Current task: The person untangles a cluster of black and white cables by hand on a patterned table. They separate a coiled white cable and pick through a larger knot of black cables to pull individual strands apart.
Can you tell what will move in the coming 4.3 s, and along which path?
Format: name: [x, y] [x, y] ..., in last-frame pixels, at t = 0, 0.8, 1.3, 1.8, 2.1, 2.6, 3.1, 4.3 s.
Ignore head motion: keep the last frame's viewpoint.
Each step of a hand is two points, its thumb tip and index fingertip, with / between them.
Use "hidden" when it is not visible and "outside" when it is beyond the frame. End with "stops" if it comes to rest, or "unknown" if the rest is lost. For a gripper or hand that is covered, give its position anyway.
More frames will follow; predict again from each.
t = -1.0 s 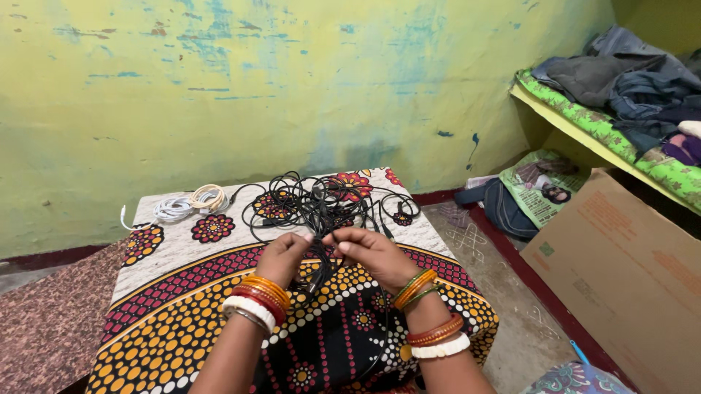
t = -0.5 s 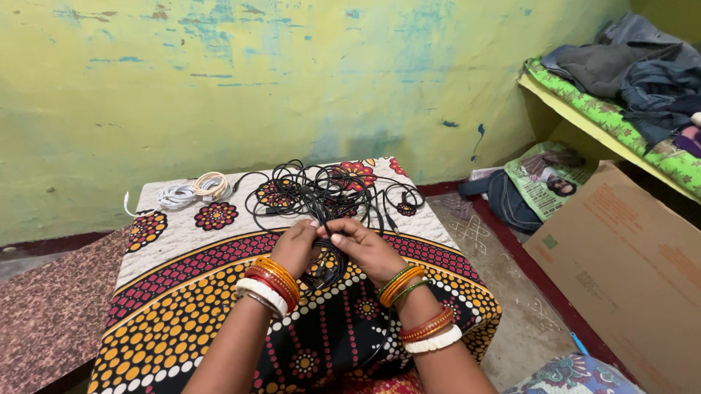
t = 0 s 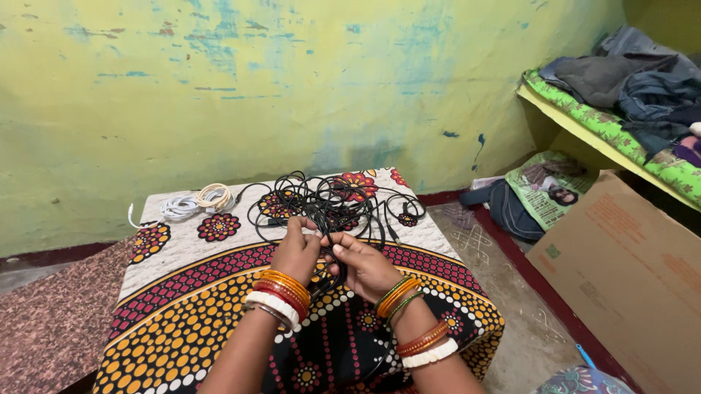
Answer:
coiled black cable: [326, 267] [326, 252] [329, 256] [332, 260] [322, 258] [334, 267] [309, 245] [318, 239]
left hand: [316, 234]/[310, 227] [303, 227]/[307, 242] [313, 227]/[311, 243] [324, 235]/[320, 248] [305, 231]/[298, 246] [332, 256]/[338, 264] [287, 225]/[304, 241] [327, 248]/[323, 238]
right hand: [336, 248]/[325, 244] [341, 243]/[329, 234] [327, 255]/[343, 235] [330, 253]/[326, 246] [349, 236]/[345, 241] [349, 219]/[344, 213] [331, 237]/[329, 238] [326, 248]/[331, 233]

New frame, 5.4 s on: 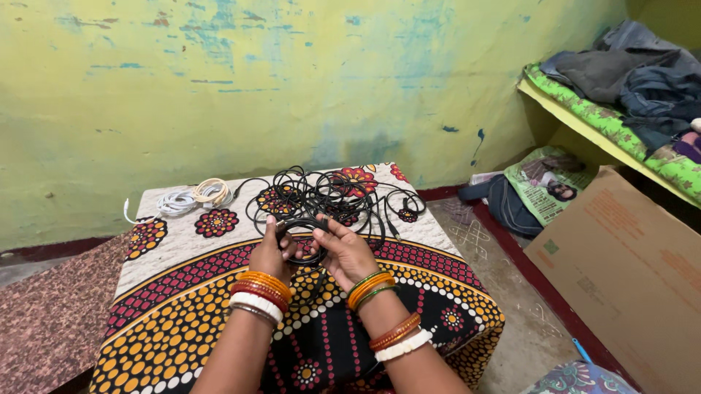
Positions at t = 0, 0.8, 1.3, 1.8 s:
coiled black cable: [302, 241] [286, 221] [212, 229] [196, 225]
left hand: [269, 216]/[282, 242] [196, 241]/[179, 234] [197, 249]/[175, 230] [195, 247]/[177, 223]
right hand: [320, 232]/[317, 220] [303, 214]/[301, 206] [223, 216]/[223, 221] [214, 243]/[209, 219]

